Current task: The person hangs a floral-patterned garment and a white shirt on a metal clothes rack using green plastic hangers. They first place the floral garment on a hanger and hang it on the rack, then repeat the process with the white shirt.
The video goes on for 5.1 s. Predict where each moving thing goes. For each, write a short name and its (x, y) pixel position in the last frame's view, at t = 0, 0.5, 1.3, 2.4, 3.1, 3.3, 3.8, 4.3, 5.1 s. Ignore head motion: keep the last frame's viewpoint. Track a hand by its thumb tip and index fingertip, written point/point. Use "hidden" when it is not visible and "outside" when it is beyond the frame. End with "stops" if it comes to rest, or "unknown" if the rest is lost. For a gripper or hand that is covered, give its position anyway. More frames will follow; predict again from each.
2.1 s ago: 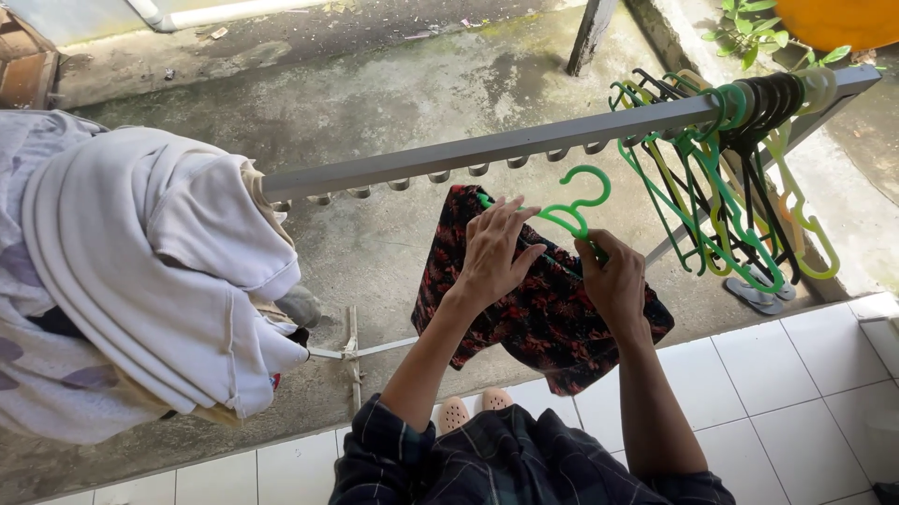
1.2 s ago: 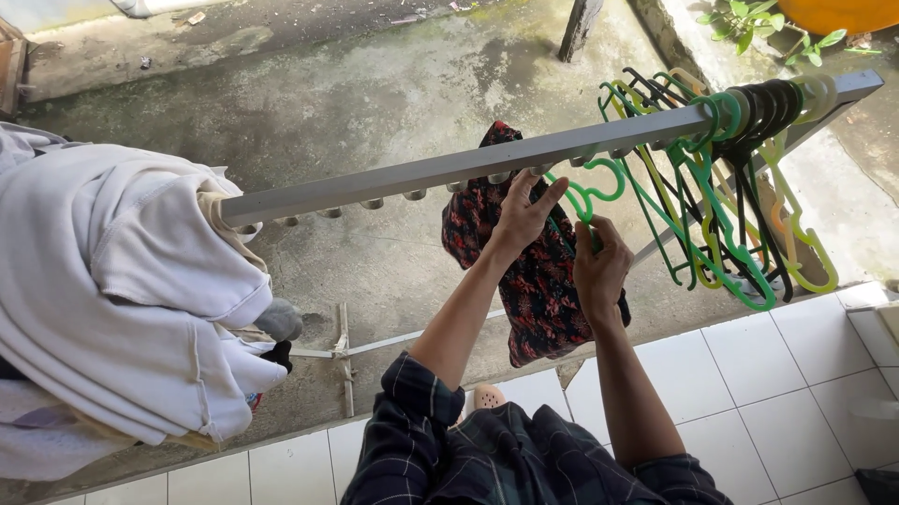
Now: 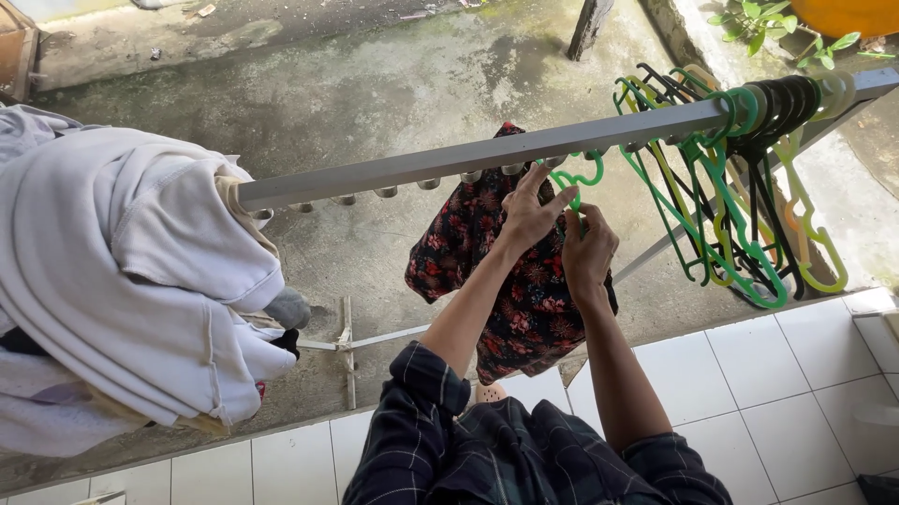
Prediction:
black floral shorts: (520, 281) (517, 297) (521, 274) (532, 267) (540, 263) (539, 263) (542, 268) (545, 264) (536, 264)
light green plastic hanger: (566, 185) (562, 188) (564, 180) (552, 191) (557, 190) (557, 189) (560, 188) (557, 192) (584, 183)
left hand: (575, 187)/(557, 154) (554, 245)/(533, 205) (536, 234)/(522, 209) (514, 147)/(514, 133) (510, 161)/(513, 121) (502, 167)/(524, 140) (504, 147)/(503, 141) (470, 150)/(477, 145) (536, 210)/(519, 176)
right hand: (574, 209)/(572, 205) (574, 236)/(576, 217) (569, 243)/(570, 223) (584, 247)/(577, 222) (593, 246)/(585, 221) (594, 245)/(586, 220) (597, 246)/(589, 220) (597, 246)/(589, 221) (600, 244)/(602, 221)

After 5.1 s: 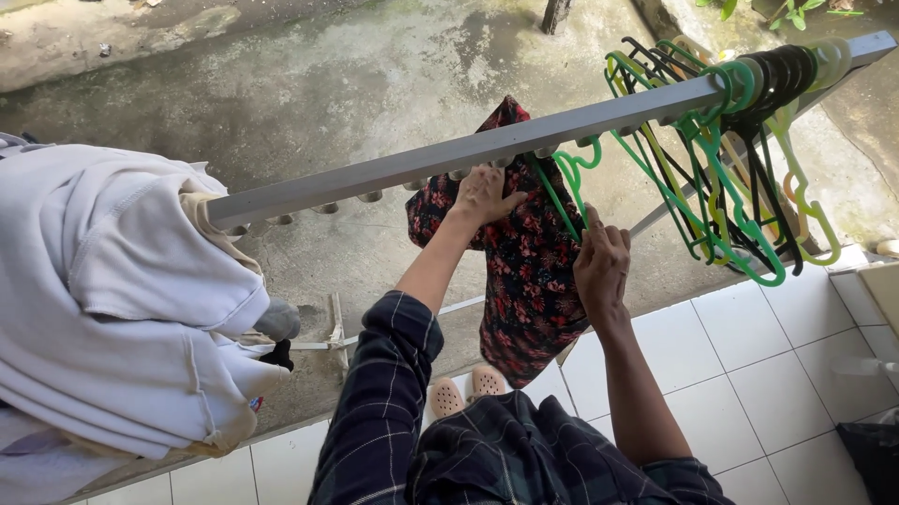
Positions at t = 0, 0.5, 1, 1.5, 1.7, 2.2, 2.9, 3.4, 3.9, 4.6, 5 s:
black floral shorts: (523, 252) (533, 256) (515, 239) (503, 240) (518, 242) (525, 244) (497, 232) (525, 222) (516, 220) (465, 270) (449, 295)
light green plastic hanger: (566, 168) (557, 176) (551, 184) (547, 186) (551, 187) (547, 190) (542, 183) (552, 186) (549, 192) (517, 204) (503, 217)
left hand: (519, 196)/(499, 162) (527, 218)/(504, 160) (539, 297)/(521, 241) (566, 324)/(551, 269) (560, 326)/(547, 270) (554, 330)/(544, 275) (561, 324)/(547, 268) (563, 327)/(550, 270) (547, 314)/(536, 260) (431, 262)/(406, 215) (174, 206)/(85, 184)
right hand: (586, 230)/(586, 207) (565, 247)/(573, 225) (564, 246)/(578, 222) (564, 252)/(573, 226) (568, 250)/(576, 223) (571, 251)/(578, 224) (562, 252)/(572, 215) (559, 250)/(582, 209) (541, 254)/(559, 216) (518, 247)/(523, 213) (521, 237)/(526, 206)

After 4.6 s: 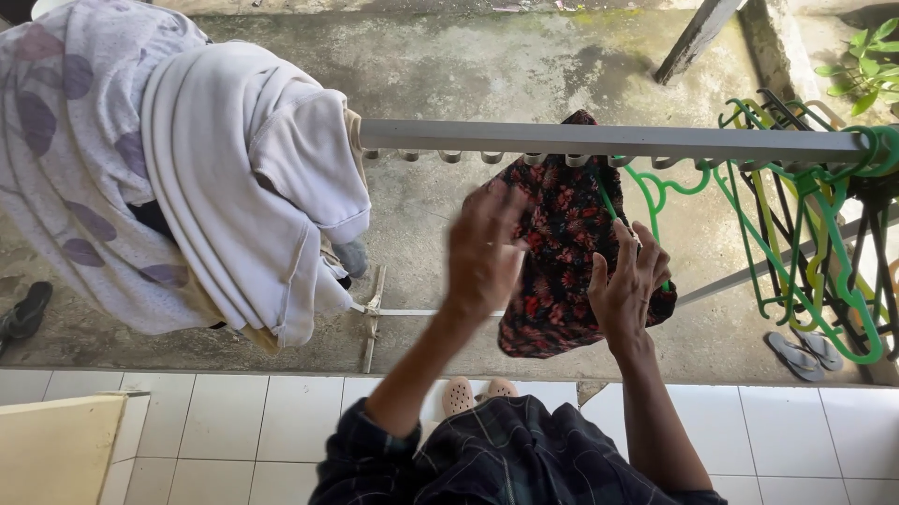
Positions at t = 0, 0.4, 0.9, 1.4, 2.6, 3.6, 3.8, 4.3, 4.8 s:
black floral shorts: (562, 245) (546, 260) (516, 257) stops
white shirt: (250, 182) (250, 182) (239, 178) (248, 174) (353, 168) (396, 180) (395, 174) (412, 173) (450, 178)
left hand: (518, 240)/(518, 185) (334, 117)/(284, 76) (278, 122)/(260, 111) (296, 112)/(289, 121) (523, 103)/(517, 106) (450, 97)/(410, 82) (385, 110)/(341, 101) (415, 82)/(409, 93) (519, 82)/(508, 101)
right hand: (598, 255)/(616, 223) (607, 245)/(624, 215) (626, 175)/(659, 141) (628, 173)/(644, 119) (546, 164)/(569, 123) (542, 135)/(572, 142) (540, 135)/(573, 140) (564, 142)/(593, 127) (816, 205)/(846, 196)

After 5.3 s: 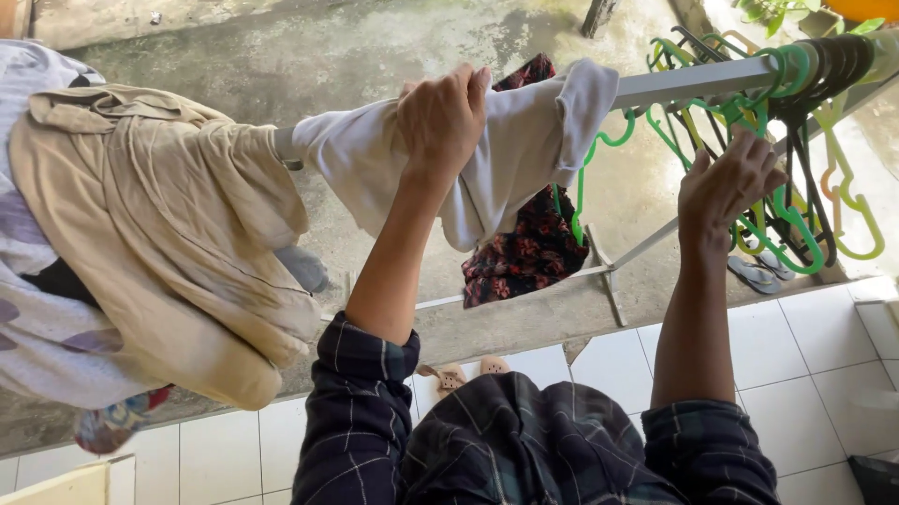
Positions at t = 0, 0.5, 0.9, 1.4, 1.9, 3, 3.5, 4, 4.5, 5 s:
dark green plastic hanger: (709, 147) (675, 158) (693, 149) (689, 141) (664, 133) (623, 149) (617, 57) (642, 57) (676, 59) (654, 51)
left hand: (485, 66)/(473, 104) (514, 90)/(486, 85) (506, 81)/(479, 109) (508, 82)/(475, 118) (509, 83)/(478, 111) (507, 87)/(481, 97) (506, 86)/(474, 112) (505, 88)/(475, 89) (502, 90)/(470, 89) (497, 89)/(473, 102)
right hand: (702, 148)/(736, 132) (710, 121)/(713, 130) (729, 124)/(728, 119) (733, 107)/(729, 105) (699, 100)/(690, 111) (647, 63)/(650, 76) (644, 52)/(657, 70) (677, 73)/(681, 94) (676, 98)/(696, 88) (683, 143)/(680, 129)

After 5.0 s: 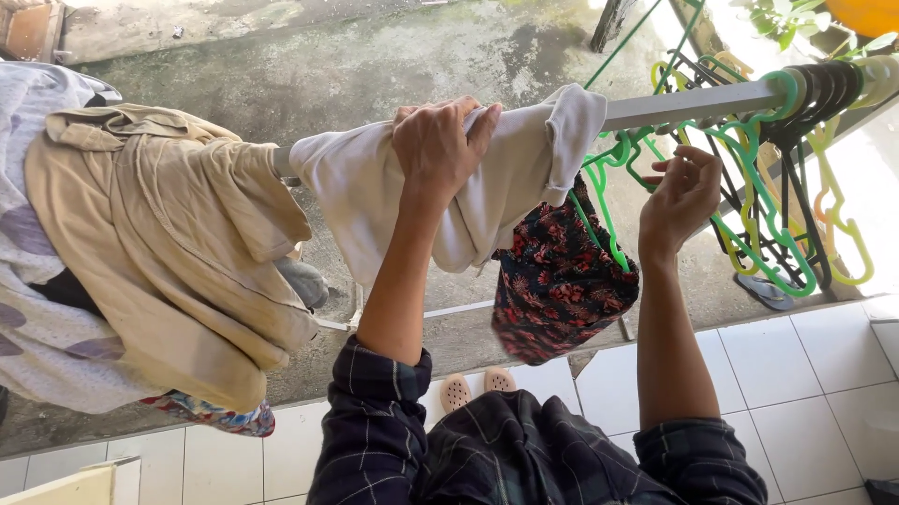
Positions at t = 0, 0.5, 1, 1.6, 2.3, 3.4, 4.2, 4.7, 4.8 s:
dark green plastic hanger: (653, 70) (633, 84) (633, 157) (633, 85) (618, 107) (557, 87) (530, 97) (533, 91) (533, 90)
right hand: (683, 160)/(680, 146) (665, 143)/(660, 127) (633, 189)/(655, 175) (686, 125)/(651, 117) (651, 117)/(645, 113) (629, 124)/(622, 123) (664, 182)/(658, 175) (658, 178)/(651, 166) (656, 176)/(650, 163)

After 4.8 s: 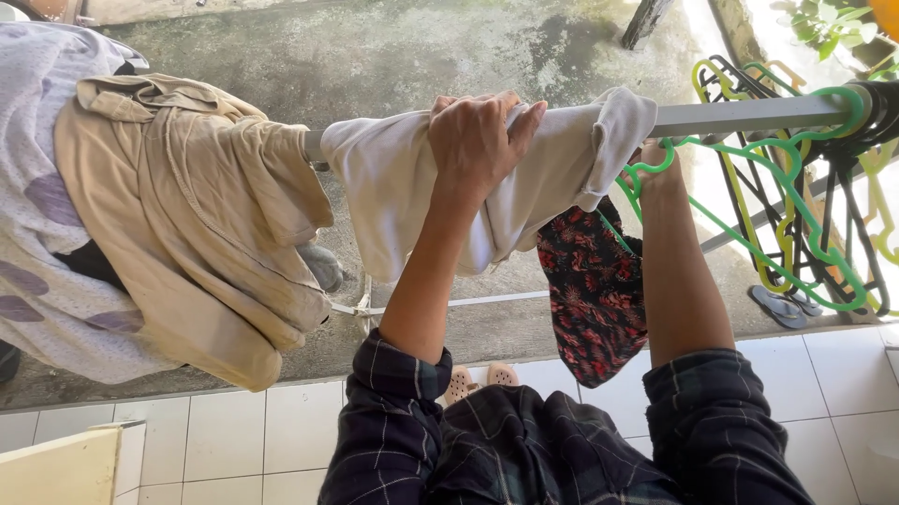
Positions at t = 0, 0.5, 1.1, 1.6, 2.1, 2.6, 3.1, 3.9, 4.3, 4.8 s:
dark green plastic hanger: (573, 87) (579, 81) (605, 56) (626, 50) (589, 103) (591, 102) (588, 104) (570, 69) (561, 47) (589, 36)
left hand: (544, 104)/(512, 121) (535, 100)/(510, 132) (543, 97)/(508, 131) (547, 99)/(492, 58) (544, 129)/(551, 97) (549, 119)/(541, 107) (548, 118)/(543, 106) (546, 114)/(534, 90) (545, 115)/(526, 87) (526, 106)/(504, 121)
right hand: (695, 188)/(688, 173) (648, 85)/(643, 65) (658, 65)/(650, 45) (672, 65)/(656, 65) (645, 80)/(616, 80) (639, 109)/(610, 110) (672, 179)/(667, 167) (556, 101)/(588, 87) (574, 115)/(589, 60) (621, 86)/(627, 28)

